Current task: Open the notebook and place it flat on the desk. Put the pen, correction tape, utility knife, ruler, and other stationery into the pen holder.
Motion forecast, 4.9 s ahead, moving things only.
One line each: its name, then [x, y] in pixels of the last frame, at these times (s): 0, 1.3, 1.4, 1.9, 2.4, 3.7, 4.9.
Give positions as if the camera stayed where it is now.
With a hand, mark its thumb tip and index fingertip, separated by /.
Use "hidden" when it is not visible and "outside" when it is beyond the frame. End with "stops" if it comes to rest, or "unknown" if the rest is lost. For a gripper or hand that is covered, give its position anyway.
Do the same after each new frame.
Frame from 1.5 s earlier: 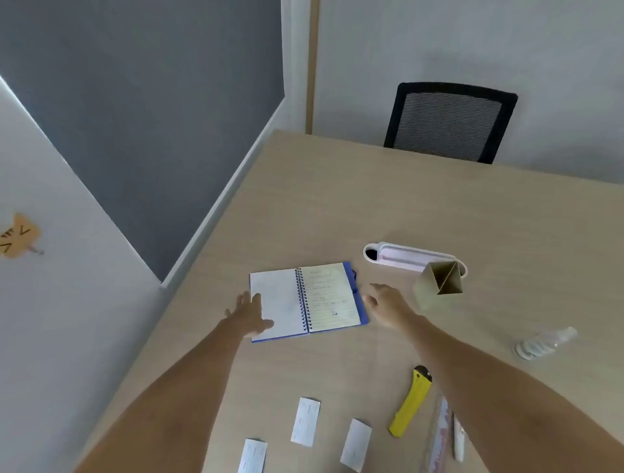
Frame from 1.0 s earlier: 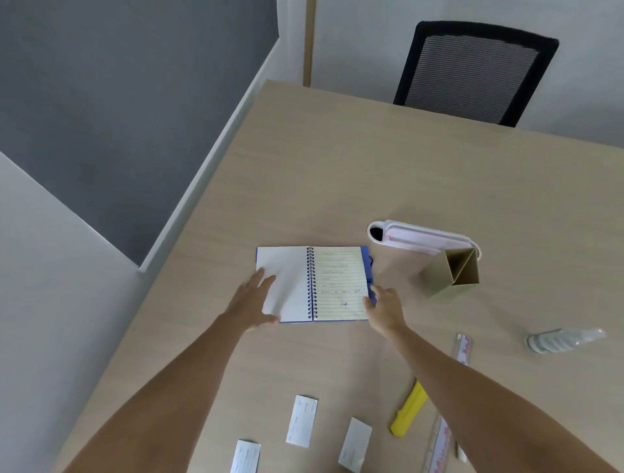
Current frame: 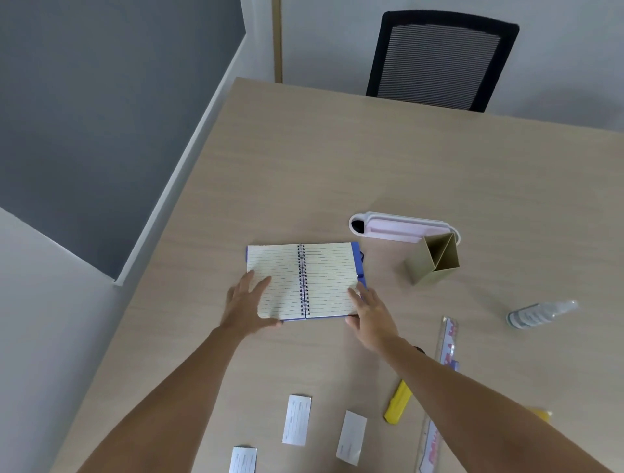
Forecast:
blue spiral notebook: [304, 281] [319, 264] stops
white pen with purple cap: [454, 366] [454, 366] [454, 366] [441, 404] [447, 220] [441, 234] [441, 234]
yellow-green correction tape: hidden [478, 400] [478, 400] [480, 397] [504, 261] hidden hidden
orange-yellow correction tape: [541, 414] [541, 414] [541, 414] [541, 414] [541, 414] [523, 399] hidden
yellow utility knife: [401, 398] [401, 398] [401, 398] [401, 398] [401, 398] [412, 393] [460, 247]
left hand: [283, 324]/[267, 277] [417, 370]/[415, 369] [454, 395]/[441, 387] [452, 396]/[434, 382] [457, 211]/[451, 217] [417, 349]/[416, 342] [446, 250]/[444, 229]
right hand: [350, 316]/[350, 292] [528, 395]/[516, 390] [549, 415]/[534, 403] [490, 400]/[473, 382] [494, 260]/[494, 258] [535, 408]/[519, 383] [493, 354]/[499, 348]

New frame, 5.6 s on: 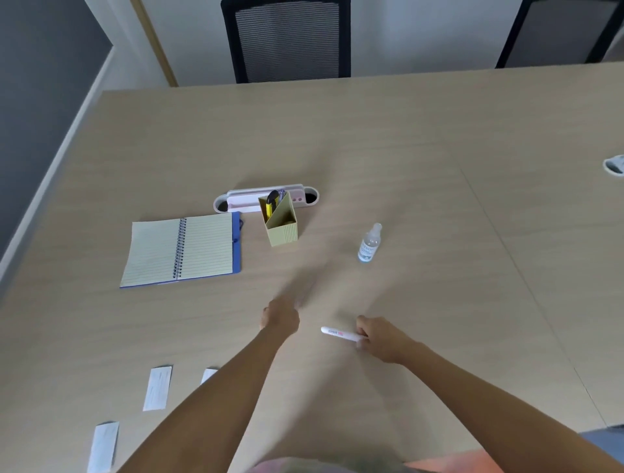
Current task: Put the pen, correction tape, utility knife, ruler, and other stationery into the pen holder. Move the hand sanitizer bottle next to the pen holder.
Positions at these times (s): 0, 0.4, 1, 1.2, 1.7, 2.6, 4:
white marker pen: [349, 335] [321, 230] [290, 208] [290, 208] [263, 209] stops
clear patterned ruler: [235, 236] [193, 147] [252, 158] [254, 158] [242, 141] stops
olive pen holder: [280, 220] [280, 220] [280, 220] [280, 218] [272, 209] [264, 207] [264, 207]
left hand: [292, 311]/[287, 308] [202, 139]/[212, 132] [260, 162]/[268, 164] [264, 168]/[268, 161] [261, 207]/[268, 196] [280, 269]/[276, 260] [252, 286]/[255, 277]
right hand: [359, 341]/[365, 336] [339, 232]/[331, 233] [290, 200]/[290, 202] [294, 197]/[290, 204] [291, 208]/[284, 217] [346, 283]/[349, 288] [310, 278]/[313, 271]

